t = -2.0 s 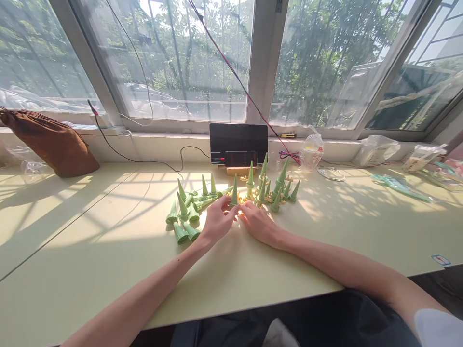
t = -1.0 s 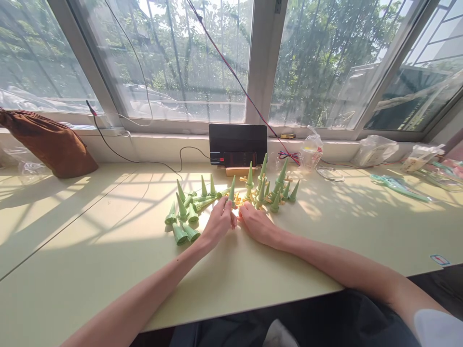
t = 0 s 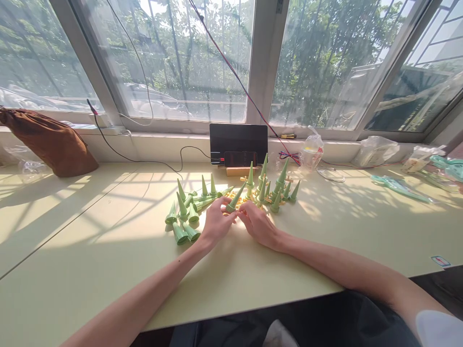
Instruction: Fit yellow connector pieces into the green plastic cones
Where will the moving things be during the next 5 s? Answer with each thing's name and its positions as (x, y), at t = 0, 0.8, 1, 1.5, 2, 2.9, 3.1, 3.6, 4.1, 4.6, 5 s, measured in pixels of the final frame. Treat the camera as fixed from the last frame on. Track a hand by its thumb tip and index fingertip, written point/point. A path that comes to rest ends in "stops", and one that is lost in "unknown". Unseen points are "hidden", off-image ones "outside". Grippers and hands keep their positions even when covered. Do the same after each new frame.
left hand: (238, 212)/(235, 206) (239, 215)/(239, 210) (239, 216)/(239, 211) (241, 215)/(241, 212) (239, 216)/(241, 214) (236, 216)/(242, 214) (237, 213)/(243, 211) (241, 211)/(239, 207) (239, 212)/(239, 210) (238, 212)/(239, 209) (238, 214)/(235, 214)

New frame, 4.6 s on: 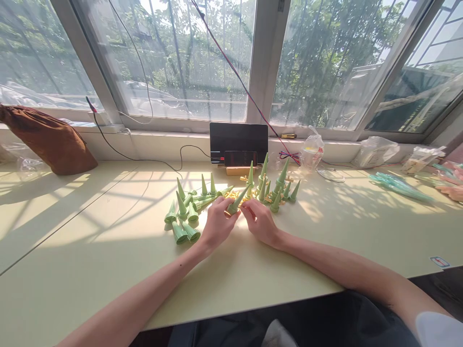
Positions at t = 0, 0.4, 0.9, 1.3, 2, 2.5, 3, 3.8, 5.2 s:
left hand: (238, 211)/(239, 209) (238, 214)/(235, 214) (238, 214)/(238, 212) (240, 206)/(244, 206) (240, 203)/(241, 205) (243, 206)/(245, 201) (239, 202)/(239, 205) (241, 202)/(242, 203) (243, 205)/(243, 204)

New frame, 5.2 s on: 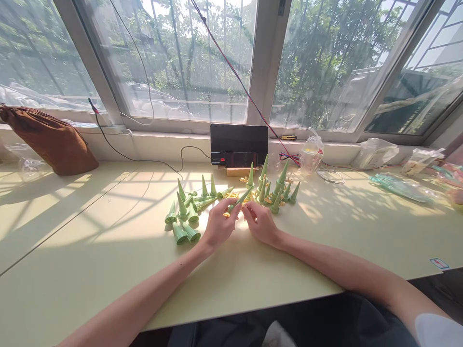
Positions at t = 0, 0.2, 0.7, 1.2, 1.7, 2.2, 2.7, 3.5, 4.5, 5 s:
green plastic cone: (242, 198) (243, 197) (238, 205) (237, 207) (236, 209) (237, 209) (237, 210) (239, 211) (239, 215) (239, 216)
left hand: (243, 206)/(243, 205) (243, 204)/(242, 205) (237, 199)/(231, 208) (236, 200)/(229, 216) (237, 200)/(228, 219) (237, 201)/(231, 223) stops

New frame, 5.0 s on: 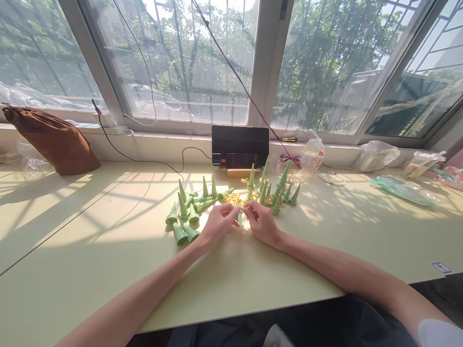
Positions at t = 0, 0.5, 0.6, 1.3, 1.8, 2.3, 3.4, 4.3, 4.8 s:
left hand: (241, 209)/(234, 222) (241, 210)/(234, 219) (241, 210)/(234, 218) (247, 211)/(240, 206) (245, 209)/(241, 203) (245, 208)/(241, 202) (245, 215)/(249, 207) (242, 205)/(238, 203) (241, 205)/(236, 204)
right hand: (246, 210)/(245, 213) (246, 210)/(245, 213) (246, 210)/(245, 213) (246, 210)/(244, 210) (246, 209)/(246, 212) (246, 209)/(248, 218) (251, 206)/(252, 219) (246, 209)/(243, 205) (245, 210)/(241, 202)

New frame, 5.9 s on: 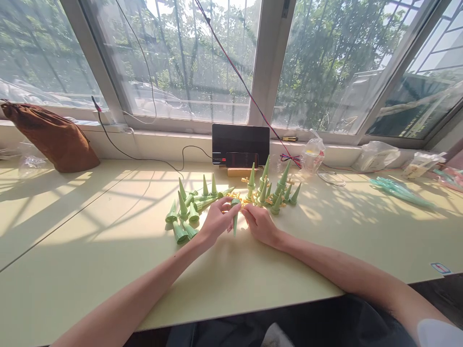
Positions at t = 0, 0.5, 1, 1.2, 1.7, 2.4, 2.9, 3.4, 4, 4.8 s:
right hand: (244, 210)/(248, 221) (245, 210)/(246, 221) (245, 210)/(246, 221) (245, 210)/(247, 222) (247, 209)/(248, 221) (244, 211)/(241, 211) (241, 215)/(240, 208) (244, 211)/(244, 214) stops

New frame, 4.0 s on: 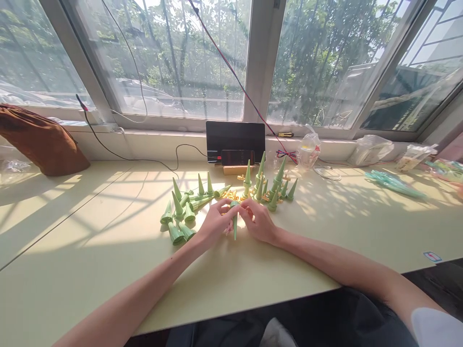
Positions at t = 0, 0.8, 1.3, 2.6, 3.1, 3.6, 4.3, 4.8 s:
left hand: (244, 207)/(238, 209) (243, 206)/(238, 208) (242, 207)/(238, 207) (237, 199)/(237, 203) (243, 206)/(242, 207) (237, 200)/(236, 205) stops
right hand: (241, 209)/(241, 214) (240, 210)/(241, 214) (240, 210)/(242, 217) (239, 214)/(239, 211) (246, 208)/(251, 219) (242, 208)/(241, 209) (243, 208)/(245, 215) (241, 209)/(241, 213)

